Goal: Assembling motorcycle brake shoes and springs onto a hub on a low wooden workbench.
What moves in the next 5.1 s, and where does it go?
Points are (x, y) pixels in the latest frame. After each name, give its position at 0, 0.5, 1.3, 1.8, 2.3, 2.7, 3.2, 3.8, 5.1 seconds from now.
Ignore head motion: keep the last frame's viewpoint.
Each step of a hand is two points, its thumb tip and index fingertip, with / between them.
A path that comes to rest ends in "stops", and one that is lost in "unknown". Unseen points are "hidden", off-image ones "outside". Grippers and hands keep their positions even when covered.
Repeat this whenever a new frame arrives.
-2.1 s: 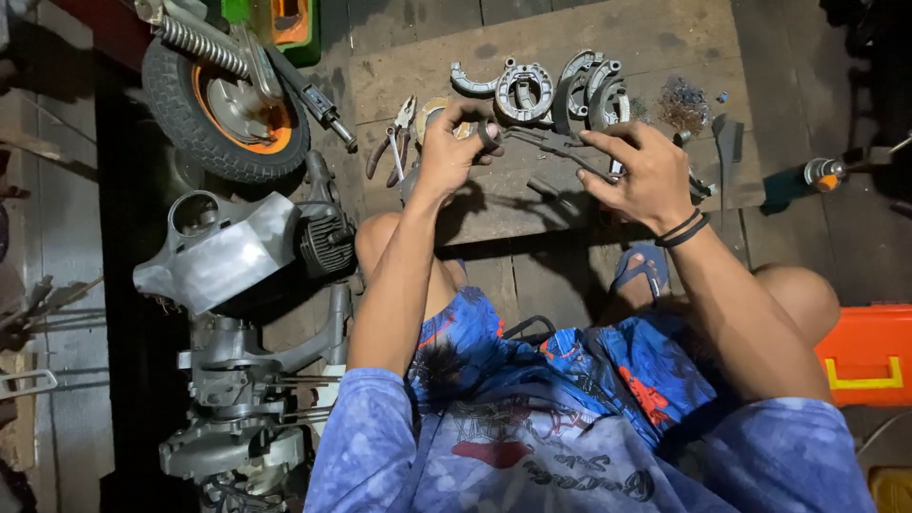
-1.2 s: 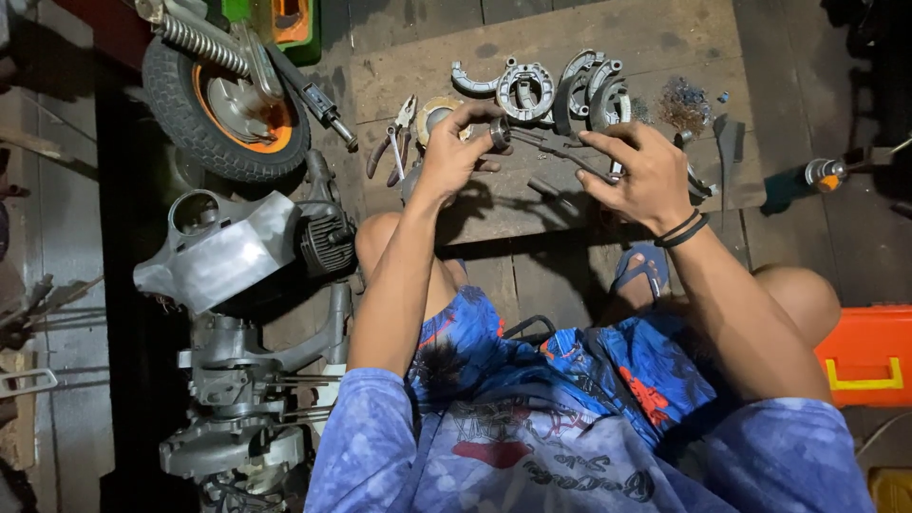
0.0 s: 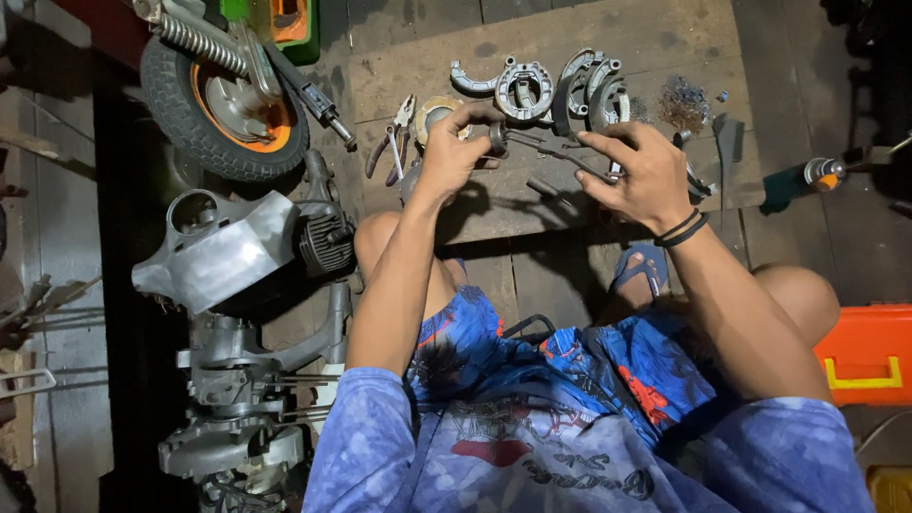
right hand: (579, 165)/(586, 137) (580, 163)/(588, 136) (580, 165)/(587, 137) (579, 166)/(585, 137) (581, 167)/(586, 138) (581, 166)/(586, 136) (585, 168)/(589, 137) (586, 165)/(592, 134) (597, 171)/(597, 145)

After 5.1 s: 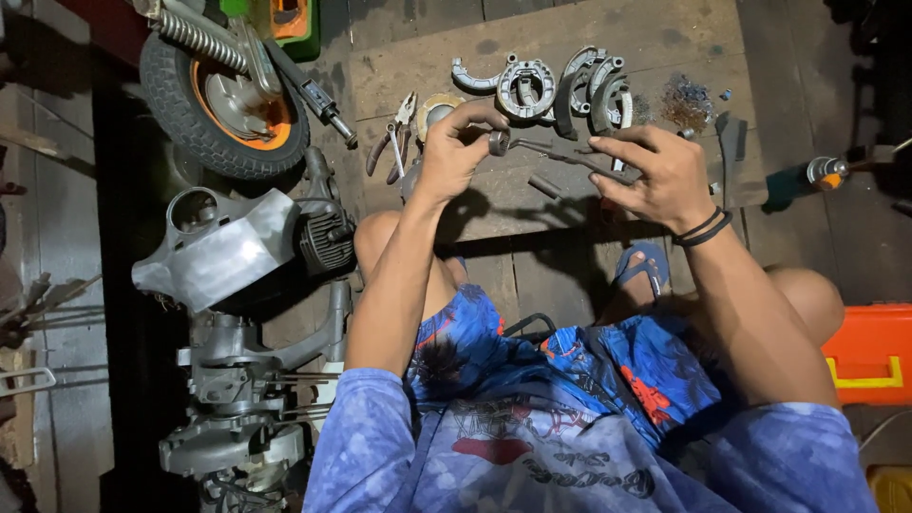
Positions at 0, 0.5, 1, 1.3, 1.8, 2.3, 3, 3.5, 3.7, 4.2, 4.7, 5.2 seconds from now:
long-nose pliers with red handles: (581, 157) (578, 158) (579, 158) (594, 143) (596, 159) (594, 166) (601, 148) (578, 146) stops
small round metal bushing: (497, 143) (501, 144) (501, 142) (500, 137) (495, 128) (490, 125) (490, 125) (498, 133) stops
left hand: (505, 137)/(501, 121) (508, 137)/(506, 124) (507, 136)/(506, 126) (496, 134)/(506, 121) (492, 128)/(493, 106) (489, 127)/(488, 105) (488, 125)/(490, 105) (495, 128)/(492, 116) (495, 126)/(491, 118) (498, 122)/(496, 124) stops
right hand: (598, 170)/(599, 144) (594, 170)/(591, 145) (593, 170)/(595, 145) (603, 160)/(610, 127) (605, 173)/(612, 149) (597, 178)/(609, 161) (607, 166)/(616, 143) (587, 159)/(593, 132) stops

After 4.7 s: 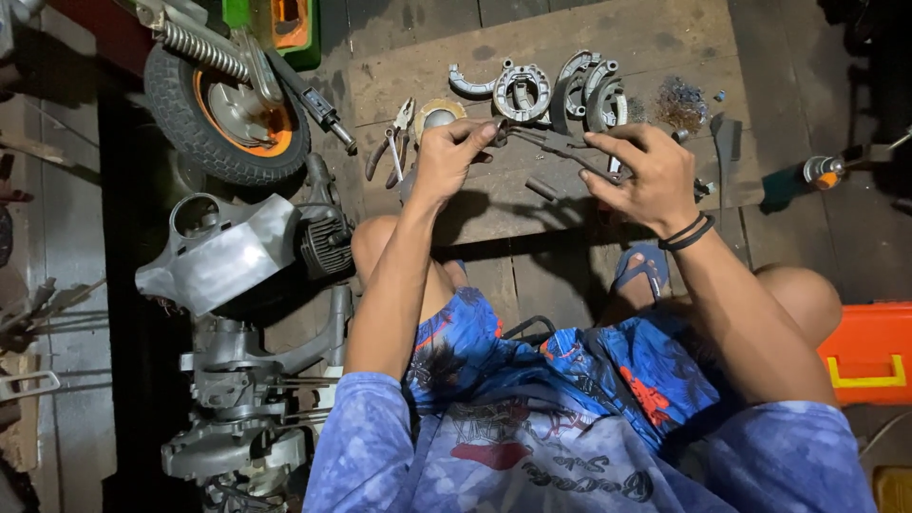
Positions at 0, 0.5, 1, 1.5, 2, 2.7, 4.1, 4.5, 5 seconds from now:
long-nose pliers with red handles: (576, 151) (574, 151) (573, 150) (573, 150) (573, 151) (596, 132) (588, 144) (574, 142) (570, 145)
left hand: (494, 126)/(493, 132) (494, 128)/(492, 130) (493, 129)/(484, 128) (494, 128)/(485, 126) (495, 128)/(488, 127) (495, 140)/(492, 108) (495, 138)/(482, 100) (489, 137)/(472, 98) (491, 135)/(486, 103)
right hand: (587, 167)/(592, 138) (586, 167)/(591, 138) (585, 164)/(590, 137) (585, 166)/(589, 138) (584, 167)/(588, 139) (603, 152)/(614, 120) (597, 164)/(609, 139) (583, 159)/(589, 126) (579, 161)/(584, 130)

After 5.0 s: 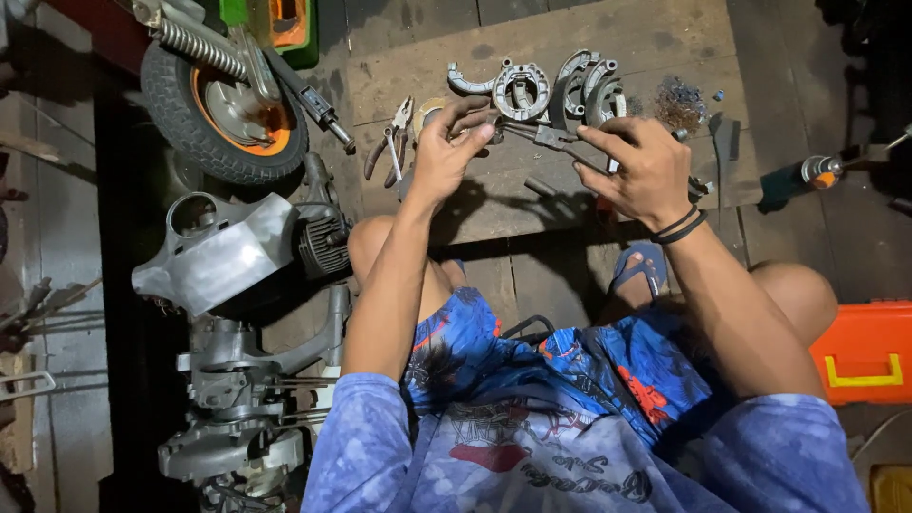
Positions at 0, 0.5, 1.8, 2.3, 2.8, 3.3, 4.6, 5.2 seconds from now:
left hand: (490, 133)/(484, 102) (487, 125)/(483, 123) (487, 123)/(491, 135) (486, 124)/(484, 129) stops

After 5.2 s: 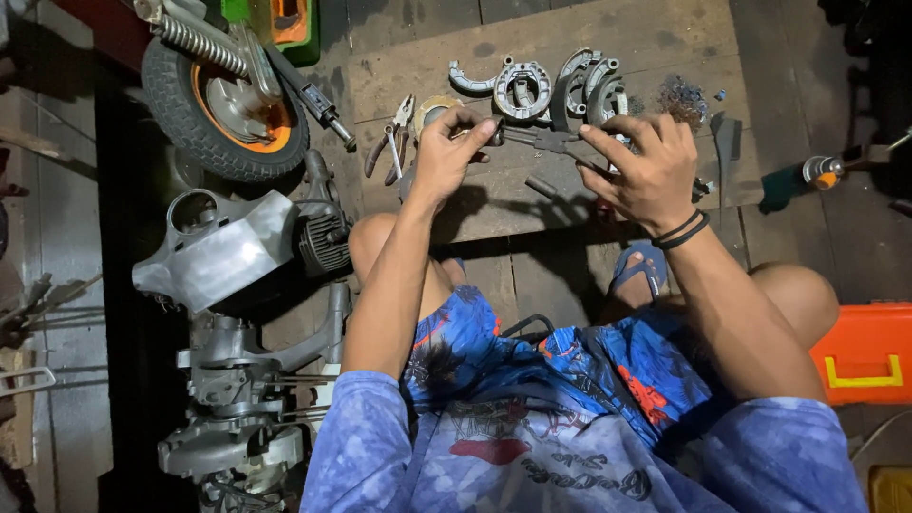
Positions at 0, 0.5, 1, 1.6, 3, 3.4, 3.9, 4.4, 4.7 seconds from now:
long-nose pliers with red handles: (569, 145) (568, 145) (569, 145) (574, 144) (586, 160) stops
right hand: (580, 158)/(583, 127) (577, 156)/(583, 126) (576, 156)/(583, 126) (581, 156)/(588, 126) (593, 176)/(602, 150) (597, 175)/(603, 150) (598, 176)/(606, 150) (600, 175)/(604, 145) (595, 174)/(598, 145)

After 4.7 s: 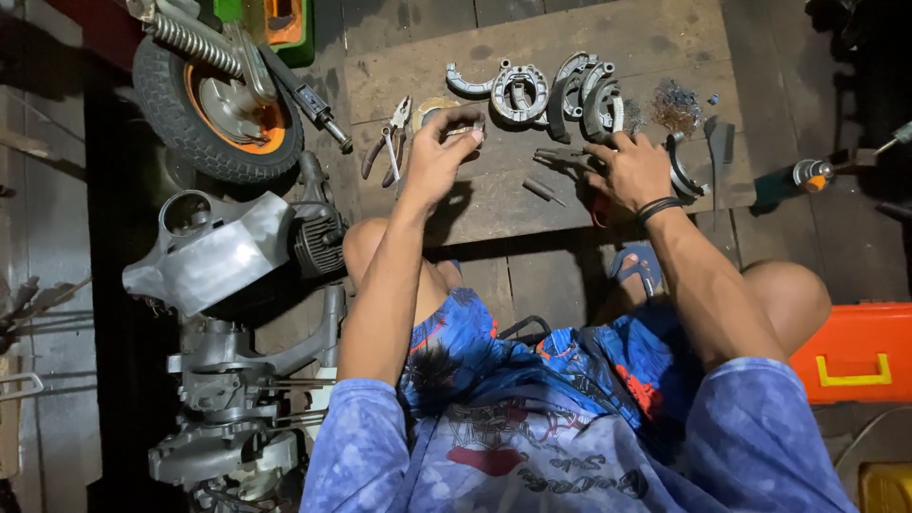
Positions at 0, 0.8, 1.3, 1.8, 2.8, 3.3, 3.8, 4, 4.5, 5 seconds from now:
long-nose pliers with red handles: (581, 162) (579, 163) (584, 137) (568, 142) (560, 150) stops
right hand: (590, 176)/(593, 148) (584, 174)/(590, 151) (590, 157)/(599, 128) (578, 156)/(583, 130) (571, 163)/(575, 137) stops

